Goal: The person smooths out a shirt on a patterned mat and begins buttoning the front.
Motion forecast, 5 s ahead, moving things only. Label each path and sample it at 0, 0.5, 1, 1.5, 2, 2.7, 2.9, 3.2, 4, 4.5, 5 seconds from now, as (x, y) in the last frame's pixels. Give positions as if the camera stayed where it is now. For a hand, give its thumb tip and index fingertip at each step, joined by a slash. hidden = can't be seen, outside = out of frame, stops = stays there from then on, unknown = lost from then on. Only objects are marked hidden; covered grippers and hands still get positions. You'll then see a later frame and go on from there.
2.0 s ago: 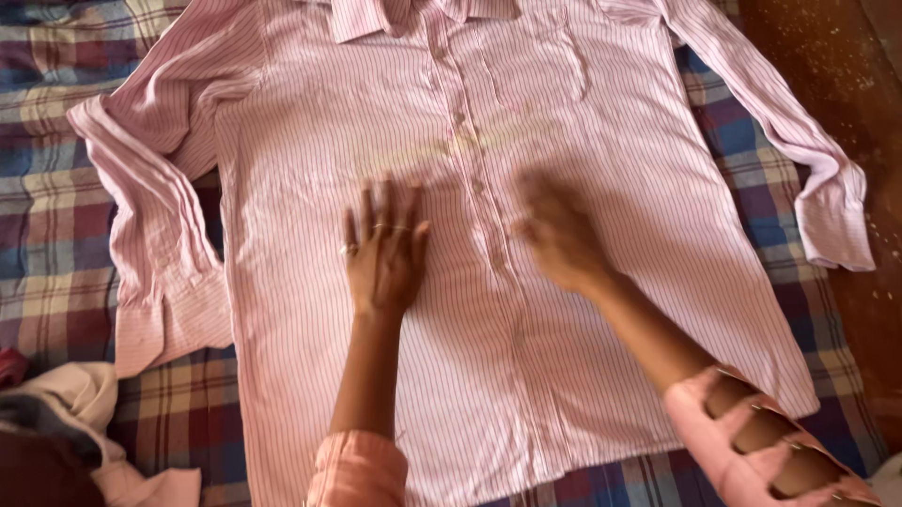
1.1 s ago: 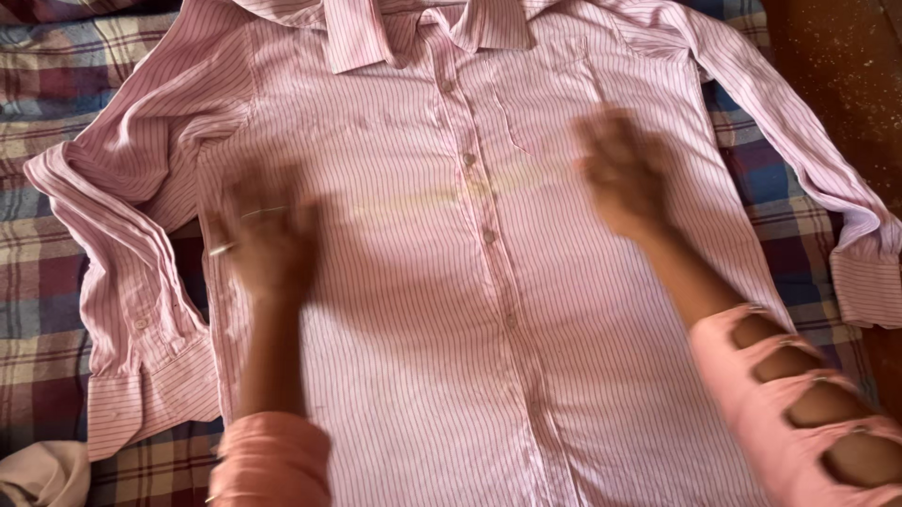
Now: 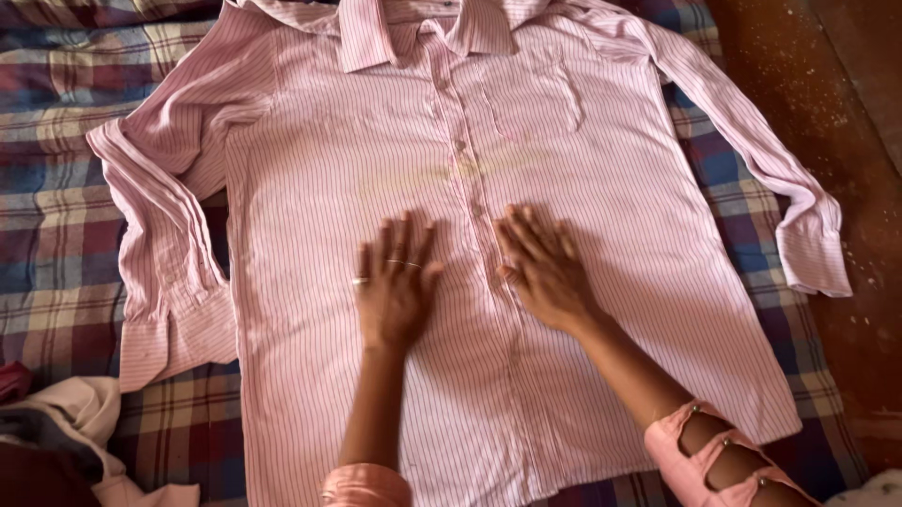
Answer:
left hand: (429, 265)/(415, 223) (446, 286)/(419, 246) (353, 304)/(321, 270) (348, 334)/(317, 298) (450, 343)/(423, 308) (525, 357)/(521, 340) (525, 362)/(519, 343) (520, 362)/(517, 350) (520, 345)/(514, 338) (517, 342)/(517, 333) (471, 287)/(486, 266)
right hand: (524, 258)/(525, 218) (563, 275)/(578, 232) (661, 281)/(681, 241) (622, 312)/(626, 268) (523, 374)/(535, 327) (537, 345)/(545, 342) (539, 342)/(542, 341) (528, 346)/(535, 335) (528, 334)/(534, 335) (534, 322)/(545, 319) (496, 269)/(507, 265)

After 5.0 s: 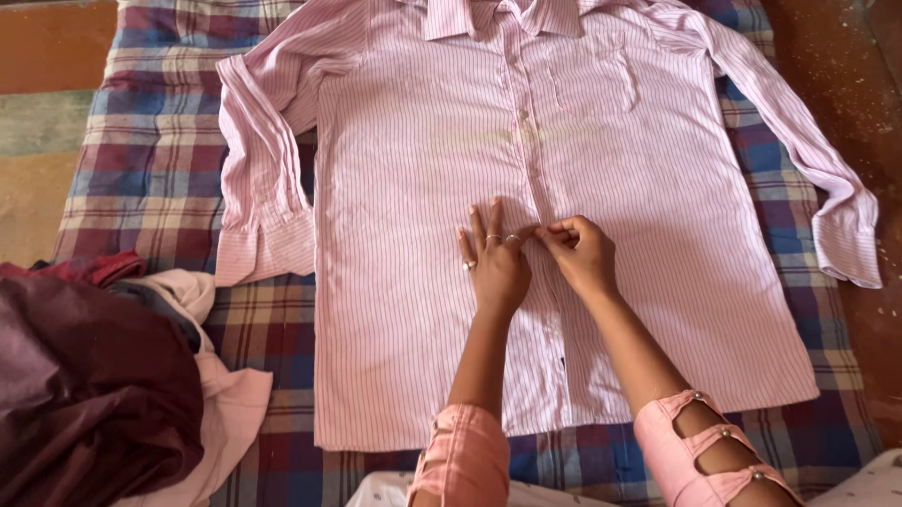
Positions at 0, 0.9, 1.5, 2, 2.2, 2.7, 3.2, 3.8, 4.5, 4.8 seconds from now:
pink striped shirt: (533, 183) (524, 176) (527, 176) (524, 178) (525, 178) (530, 204) (524, 201) (519, 200) (516, 181) (518, 181)
left hand: (514, 247)/(531, 230) (532, 233)/(529, 227) (529, 230)/(528, 227) (524, 228)/(526, 228) (523, 230)/(525, 227) (501, 186)/(517, 177) (522, 183)/(517, 177) (506, 181)/(512, 181) (495, 122)/(509, 112) (507, 111)/(505, 109)
right hand: (541, 234)/(551, 231) (545, 229)/(545, 231) (539, 234)/(544, 232) (538, 231)/(547, 230) (543, 227)/(552, 226) (524, 179)/(539, 174) (529, 179)/(532, 183) (528, 182)/(540, 183) (513, 115)/(523, 113) (516, 112)/(517, 114)

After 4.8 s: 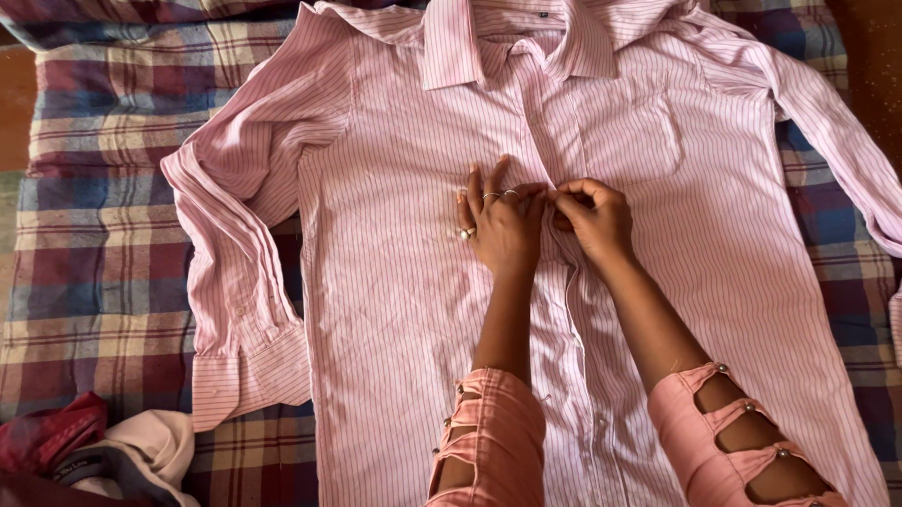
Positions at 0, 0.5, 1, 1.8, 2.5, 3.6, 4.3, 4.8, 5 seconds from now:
pink striped shirt: (555, 261) (554, 259) (551, 261) (551, 252) (546, 262) (610, 308) (614, 390) (624, 382) (629, 384)
left hand: (545, 194)/(541, 190) (541, 191)/(537, 193) (510, 151)/(527, 132) (534, 128)/(528, 120) (510, 167)/(504, 137) (420, 329)/(402, 301) outside/(358, 489) (525, 424)/(479, 371) (517, 425)/(474, 373)
right hand: (555, 193)/(555, 194) (559, 185)/(562, 186) (544, 134)/(551, 126) (546, 127)/(548, 126) (563, 141)/(565, 132) (795, 307)/(813, 265) (825, 456)/(836, 391) (666, 418)/(701, 348) (670, 418)/(702, 344)

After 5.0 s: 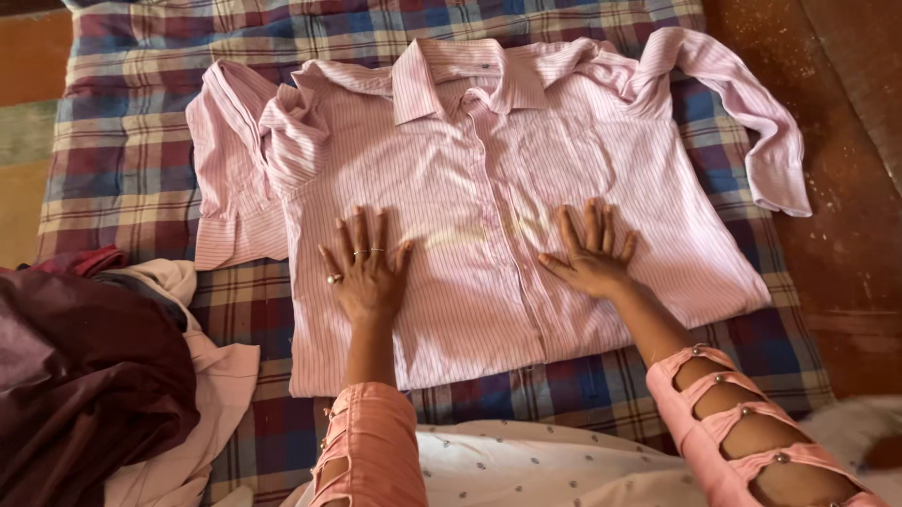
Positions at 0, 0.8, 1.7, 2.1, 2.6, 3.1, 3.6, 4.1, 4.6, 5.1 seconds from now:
pink striped shirt: (500, 225) (500, 220) (482, 205) (482, 203) (469, 188) (469, 157) (460, 163) (463, 159) (463, 153) (467, 149)
left hand: (409, 244)/(379, 210) (411, 209)/(379, 183) (462, 144)/(448, 114) (434, 138)/(433, 117) (412, 63)/(374, 55) (432, 32)/(414, 11) (437, 77)/(441, 72) (439, 83)/(441, 75) (445, 75)/(442, 70) (440, 70)/(442, 59)
right hand: (539, 261)/(565, 207) (528, 221)/(541, 183) (483, 163)/(483, 135) (481, 160)/(484, 127) (471, 74)/(501, 58) (472, 42)/(486, 25) (441, 79)/(457, 78) (446, 69)/(458, 82) (453, 73)/(462, 81) (469, 63)/(475, 66)

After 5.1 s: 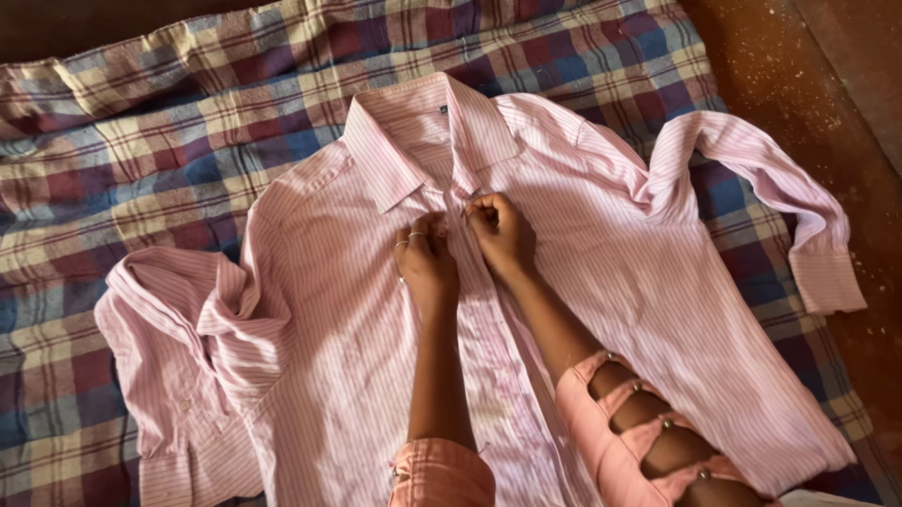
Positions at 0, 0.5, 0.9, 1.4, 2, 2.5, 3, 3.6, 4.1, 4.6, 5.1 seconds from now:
pink striped shirt: (486, 317) (516, 335) (532, 354) (534, 357) (500, 340) (504, 342) (499, 344) (496, 337) (501, 337) (497, 337) (510, 331)
left hand: (436, 230)/(436, 216) (462, 306)/(435, 269) (468, 344)/(437, 303) (455, 301)/(448, 278) (455, 243)/(446, 247) (454, 239)/(447, 242) (454, 243)/(444, 249) (460, 241)/(454, 243) (465, 233)/(457, 246) (450, 233)/(450, 243) (478, 318)/(476, 309)
right hand: (468, 209)/(474, 208) (531, 274)/(546, 233) (556, 309)/(569, 259) (530, 255)/(530, 245) (462, 235)/(471, 231) (466, 231)/(467, 232) (462, 242)/(471, 239) (472, 240)/(471, 238) (472, 238)/(472, 238) (476, 235)/(470, 230) (496, 307)/(509, 295)

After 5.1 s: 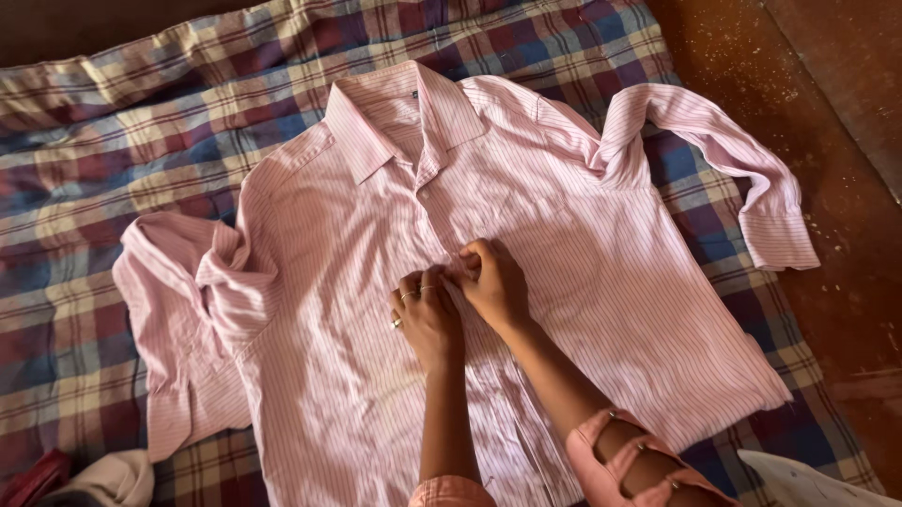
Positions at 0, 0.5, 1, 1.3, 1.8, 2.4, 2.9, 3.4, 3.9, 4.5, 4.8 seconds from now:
pink striped shirt: (468, 289) (476, 306) (475, 305) (472, 307) (469, 306) (472, 304) (472, 305) stops
left hand: (436, 277)/(435, 268) (452, 274)/(441, 274) (450, 272)/(443, 272) (450, 272)/(442, 274) (447, 270)/(439, 272) (448, 273)/(438, 276) (449, 273)/(438, 274) (445, 270)/(437, 271) (450, 257)/(437, 268) (442, 253)/(438, 267) (442, 259)/(434, 273)

